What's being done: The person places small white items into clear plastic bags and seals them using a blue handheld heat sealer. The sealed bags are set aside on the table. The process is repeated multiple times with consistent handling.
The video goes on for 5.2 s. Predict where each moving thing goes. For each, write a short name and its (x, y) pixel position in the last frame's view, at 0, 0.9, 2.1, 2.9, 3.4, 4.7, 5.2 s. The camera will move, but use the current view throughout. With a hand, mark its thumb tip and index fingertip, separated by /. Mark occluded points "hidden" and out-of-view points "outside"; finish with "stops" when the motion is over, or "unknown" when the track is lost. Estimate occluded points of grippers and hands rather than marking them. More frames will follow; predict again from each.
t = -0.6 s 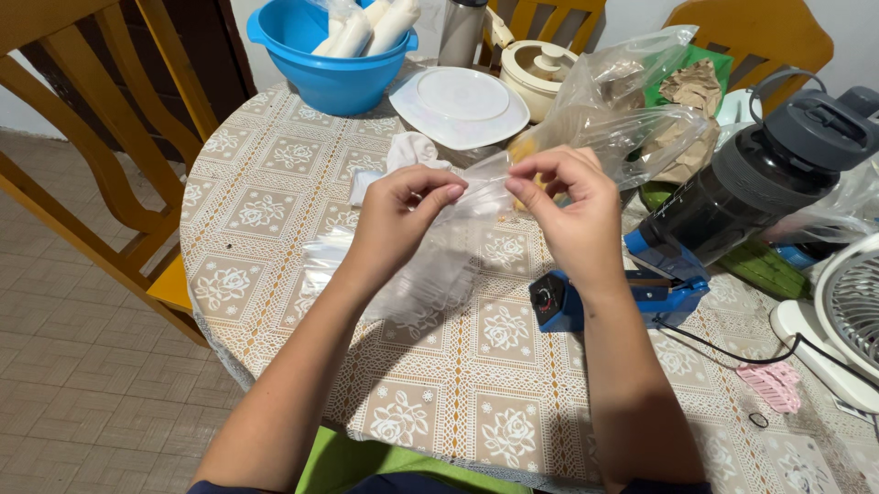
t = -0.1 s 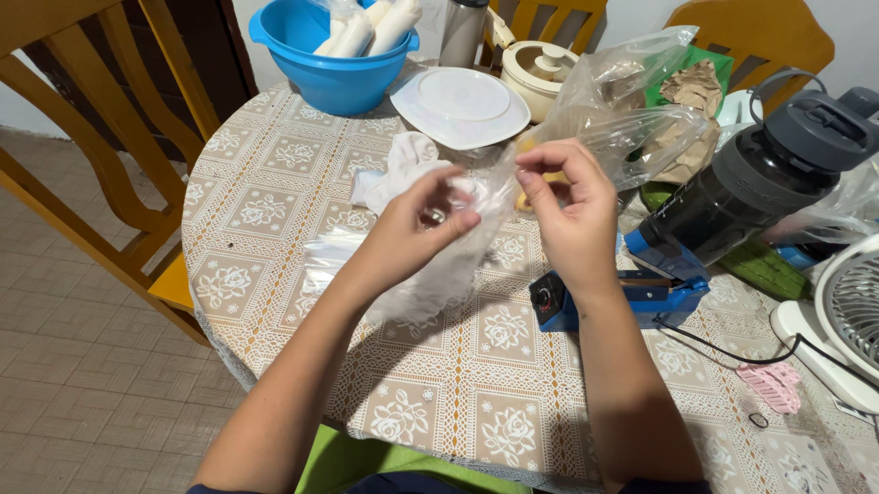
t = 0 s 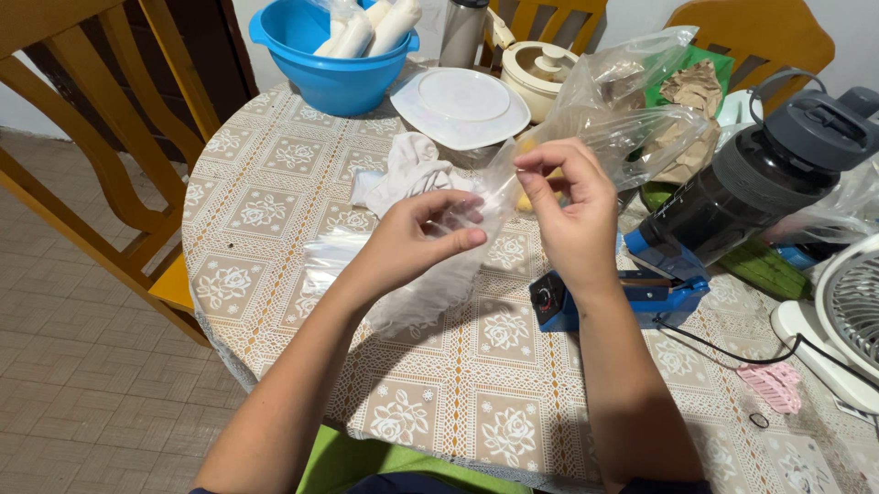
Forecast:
long clear plastic bag: (474, 222) (457, 202) (447, 199) (455, 212) (460, 212) (454, 212) (451, 212)
left hand: (478, 240)/(478, 210) (448, 211)/(446, 199) (429, 184)/(431, 196) (444, 181)/(442, 185) (420, 180)/(427, 165) (434, 196)/(426, 166) (440, 198)/(442, 196)
right hand: (522, 170)/(522, 163) (478, 200)/(473, 182) (472, 206)/(482, 168) (469, 219)/(462, 208) (478, 200)/(467, 194) (468, 204)/(473, 194) (466, 209)/(470, 198)

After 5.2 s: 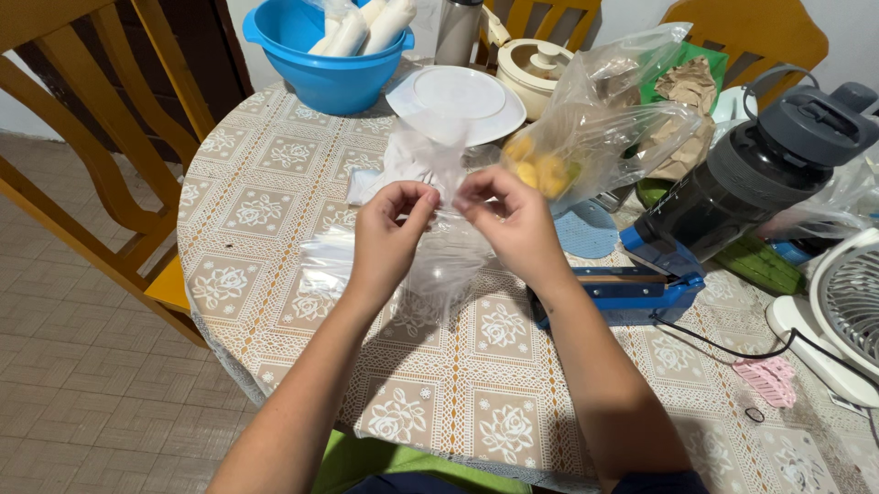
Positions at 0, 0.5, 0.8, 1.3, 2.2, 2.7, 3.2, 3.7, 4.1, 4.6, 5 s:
long clear plastic bag: (446, 210) (452, 196) (452, 196) (461, 201) (468, 212) (590, 303) (590, 299) (604, 305) (609, 310) (599, 311) (597, 316)
left hand: (435, 196)/(437, 194) (440, 198)/(434, 180) (430, 190)/(427, 168) (443, 202)/(444, 203) (479, 214)/(490, 215) (565, 242)/(560, 213) (570, 212)/(560, 198) (573, 217)/(568, 179) (610, 299)/(612, 245) (597, 295)/(596, 264) (594, 300)/(590, 265)
right hand: (462, 207)/(465, 195) (468, 203)/(479, 175) (468, 212)/(476, 188) (481, 186)/(485, 176) (526, 210)/(513, 181) (637, 314)/(625, 309) (637, 317)/(624, 320) (638, 300)/(626, 303) (634, 297)/(621, 303) (625, 298)/(613, 320) (624, 301)/(613, 323)

